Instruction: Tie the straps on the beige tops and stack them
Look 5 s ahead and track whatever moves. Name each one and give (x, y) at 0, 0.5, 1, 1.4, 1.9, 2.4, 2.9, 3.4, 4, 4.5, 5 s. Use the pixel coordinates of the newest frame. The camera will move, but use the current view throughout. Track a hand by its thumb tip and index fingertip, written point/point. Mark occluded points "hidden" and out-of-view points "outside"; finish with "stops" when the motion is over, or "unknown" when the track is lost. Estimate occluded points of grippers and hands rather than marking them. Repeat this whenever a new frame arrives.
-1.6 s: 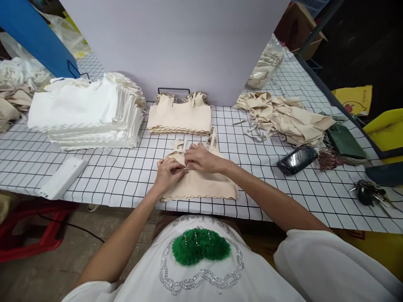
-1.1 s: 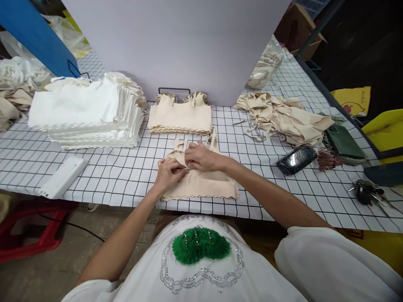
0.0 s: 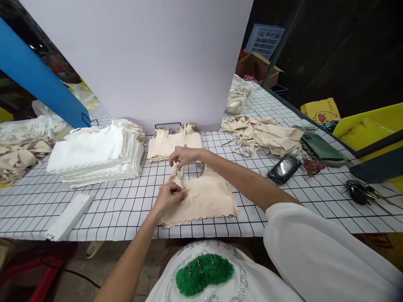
left hand: (186, 192)/(180, 196) (190, 174)/(190, 169) (205, 161)/(203, 159) (205, 165)/(210, 164) (204, 168)/(209, 167) (211, 176)/(211, 176) (209, 176)/(207, 178) (207, 190)/(204, 190) (208, 190)/(207, 193) stops
right hand: (176, 170)/(171, 167) (205, 150)/(211, 153) (203, 149)/(206, 151) (218, 167)/(214, 170) (206, 195)/(214, 195) (209, 167)/(213, 173) (206, 177)/(205, 177) (213, 181)/(212, 183) (208, 185)/(208, 188) stops

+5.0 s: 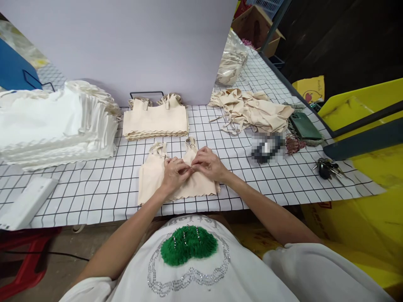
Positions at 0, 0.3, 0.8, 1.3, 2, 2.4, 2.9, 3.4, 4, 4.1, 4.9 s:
beige scalloped camisole top: hidden hidden hidden hidden hidden (231, 121) (257, 107) (234, 103) (185, 129) (183, 144) (186, 146)
left hand: (193, 169)/(191, 173) (194, 168)/(192, 173) (194, 169)/(191, 173) (192, 169)/(190, 168) (160, 177)/(158, 159) (149, 179)/(151, 166) (154, 179)/(159, 168) (217, 112)/(215, 114) (180, 132)/(182, 151) (170, 121)/(183, 140) (190, 145)/(190, 148)
right hand: (192, 165)/(192, 169) (193, 165)/(193, 169) (194, 165)/(196, 171) (189, 131)/(196, 138) (227, 134)/(225, 128) (237, 114)/(239, 116) (284, 62)/(281, 71) outside/(253, 23) (181, 76)/(175, 86) (180, 102)/(181, 83) (190, 110)/(171, 80)

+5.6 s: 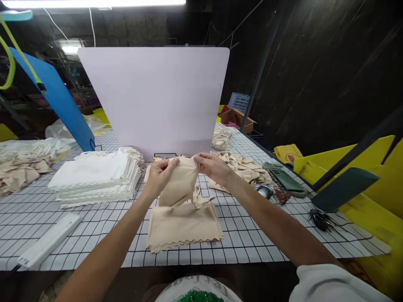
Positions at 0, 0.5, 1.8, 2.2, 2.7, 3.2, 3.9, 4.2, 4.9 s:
beige scalloped camisole top: (179, 180) (192, 170) (176, 159) (168, 172) (179, 165) (177, 154) (181, 162) (183, 207) (184, 219)
left hand: (179, 157)/(174, 172) (174, 151)/(175, 157) (170, 127)/(167, 141) (184, 150)/(178, 156) (162, 162)/(158, 164) (139, 140)/(134, 153) (153, 164)/(150, 163) (154, 215)/(160, 217) (151, 204)/(156, 200)
right hand: (193, 157)/(193, 163) (212, 160)/(215, 161) (177, 201)/(183, 199) (193, 155)/(185, 150) (194, 147)/(194, 150) (212, 131)/(215, 136) (206, 157)/(211, 157) (211, 206)/(208, 209) (207, 216)/(200, 206)

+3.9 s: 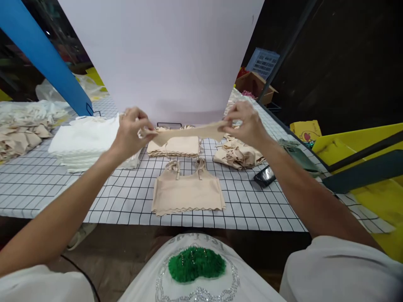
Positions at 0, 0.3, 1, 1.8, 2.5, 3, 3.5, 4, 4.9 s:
beige scalloped camisole top: (188, 133) (187, 178) (189, 190) (190, 192) (187, 191) (188, 192) (189, 191) (187, 189) (190, 194)
left hand: (155, 133)/(151, 132) (158, 185)/(164, 187) (155, 174)/(159, 171) (165, 154)/(168, 155) (161, 169)/(161, 172) (163, 172)/(165, 169) (172, 168)/(172, 170) (165, 175)/(165, 177) (179, 186)/(175, 181)
right hand: (218, 127)/(224, 127) (216, 179)/(213, 182) (212, 189)/(205, 179) (180, 161)/(176, 162) (175, 156)/(170, 160) (176, 158)/(171, 160) (177, 156)/(170, 157) (175, 167)/(166, 164) (184, 173)/(182, 176)

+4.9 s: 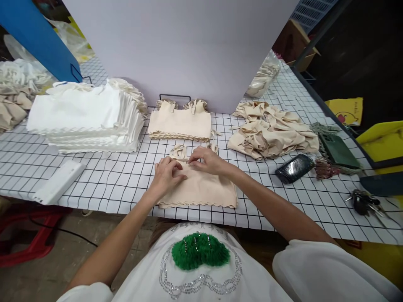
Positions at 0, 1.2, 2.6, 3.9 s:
left hand: (184, 175)/(180, 171) (189, 174)/(186, 177) (182, 175)/(177, 175) (216, 143)/(216, 154)
right hand: (191, 163)/(188, 165) (188, 169)/(193, 175) (174, 139)/(173, 144) (220, 144)/(215, 148)

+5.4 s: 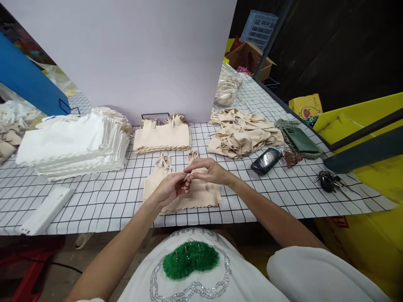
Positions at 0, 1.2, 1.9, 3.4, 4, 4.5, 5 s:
left hand: (190, 172)/(188, 180) (189, 181)/(185, 178) stops
right hand: (189, 177)/(184, 174) (194, 162)/(194, 162) (190, 176)/(191, 179) stops

